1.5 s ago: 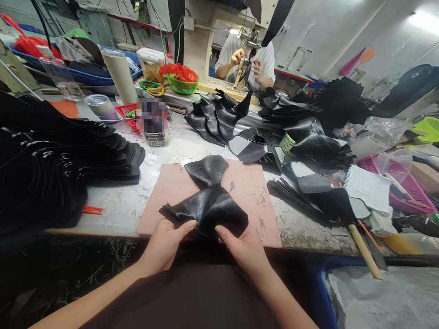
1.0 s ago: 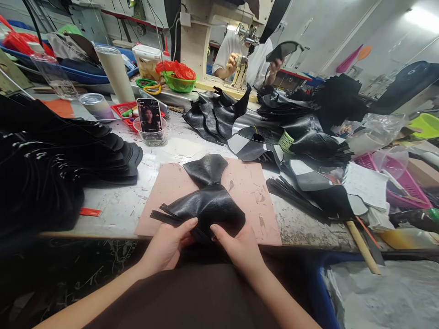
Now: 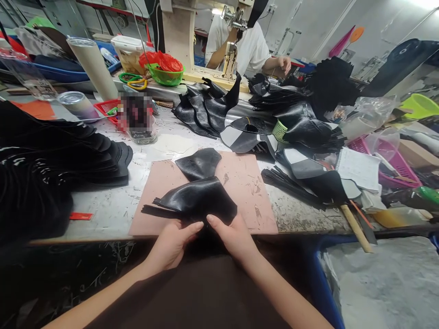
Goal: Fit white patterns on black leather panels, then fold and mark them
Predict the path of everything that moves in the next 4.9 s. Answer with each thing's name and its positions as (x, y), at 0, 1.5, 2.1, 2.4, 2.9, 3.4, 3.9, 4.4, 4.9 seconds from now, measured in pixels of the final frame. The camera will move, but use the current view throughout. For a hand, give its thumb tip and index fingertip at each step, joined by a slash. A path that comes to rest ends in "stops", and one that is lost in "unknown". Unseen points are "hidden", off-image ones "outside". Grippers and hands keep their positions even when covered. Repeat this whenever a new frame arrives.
left hand: (204, 219)/(201, 218) (214, 218)/(209, 205) (211, 218)/(206, 211) (212, 219)/(207, 210) (213, 223)/(210, 213) (210, 221)/(208, 218) (210, 211)/(206, 212) unknown
right hand: (210, 215)/(208, 199) (221, 220)/(223, 217) (219, 224)/(220, 226) (220, 224)/(229, 218) (221, 227)/(226, 215) (221, 225)/(222, 209) (218, 217)/(215, 215) (263, 183)/(265, 178) (278, 181)/(275, 182)

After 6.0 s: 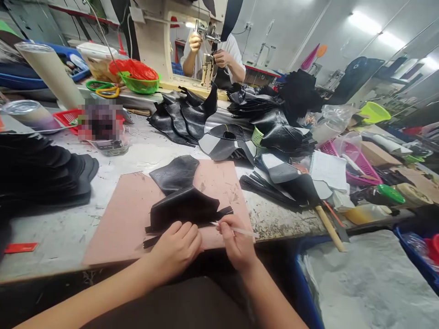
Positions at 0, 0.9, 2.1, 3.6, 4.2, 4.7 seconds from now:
thin silver marking pen: (233, 228) (217, 224) stops
right hand: (223, 225)/(216, 228) (209, 220)/(205, 227) stops

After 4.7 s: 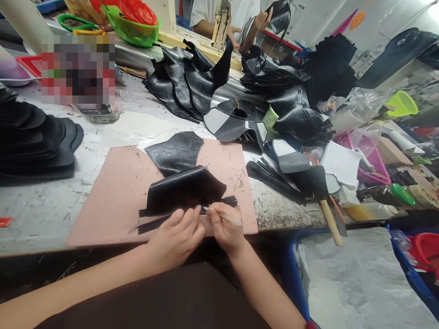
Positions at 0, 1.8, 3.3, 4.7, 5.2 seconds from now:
black leather shoe upper with zipper: (184, 186) (172, 234) (174, 279) (196, 276) (199, 269)
left hand: (199, 233)/(196, 227) (138, 259)/(123, 259) (169, 220)/(172, 213) (168, 236)/(178, 222) (174, 230)/(178, 221)

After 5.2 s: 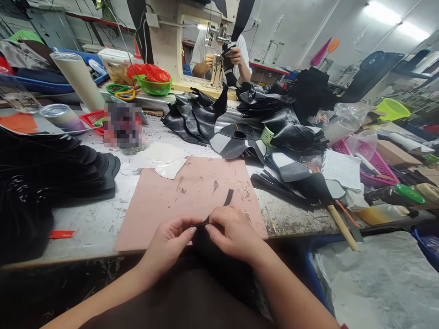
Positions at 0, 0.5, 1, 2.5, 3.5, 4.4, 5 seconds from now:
black leather shoe upper with zipper: (221, 259) (223, 262) (224, 257) (222, 257) (228, 254) (228, 251) (225, 250)
left hand: (199, 228)/(201, 223) (206, 233)/(200, 233) (201, 235)/(201, 233) (209, 234)/(208, 235) (220, 226)/(212, 229) (222, 227)/(220, 225) (224, 223)/(221, 221)
right hand: (209, 227)/(213, 234) (209, 228)/(213, 234) (208, 227)/(215, 234) (221, 223)/(221, 230) (232, 217)/(237, 223) (235, 221)/(240, 225) (234, 217)/(237, 223)

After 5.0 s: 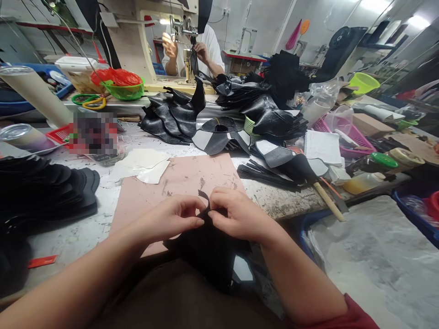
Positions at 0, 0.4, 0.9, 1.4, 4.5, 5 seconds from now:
right hand: (214, 214)/(217, 219) (215, 213)/(220, 215) (214, 214)/(217, 216) (211, 210)/(214, 213) (206, 189)/(200, 188) (154, 169)/(154, 168)

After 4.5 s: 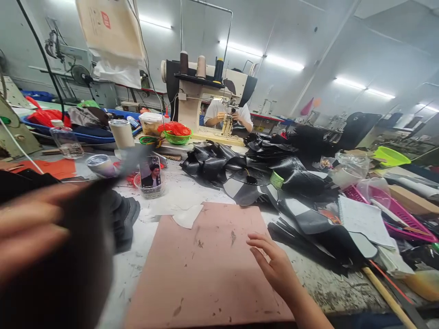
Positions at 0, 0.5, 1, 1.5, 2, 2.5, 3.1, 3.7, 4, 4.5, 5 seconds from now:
black leather shoe upper with zipper: hidden hidden outside outside outside outside outside outside outside outside (246, 327)
translucent white pattern piece: hidden hidden (185, 192) (222, 209) (223, 246) (224, 233) (219, 226) (219, 230) (252, 235) (309, 266) (311, 271)
right hand: (253, 248)/(245, 244) (200, 210)/(199, 209) (196, 188)/(194, 190) (235, 211)/(235, 217) (227, 246)/(225, 251) (241, 238)/(243, 243) (221, 237)/(218, 239) (223, 243)/(221, 249) (263, 242)/(263, 245) (320, 279)/(323, 269) (321, 282)/(325, 264)

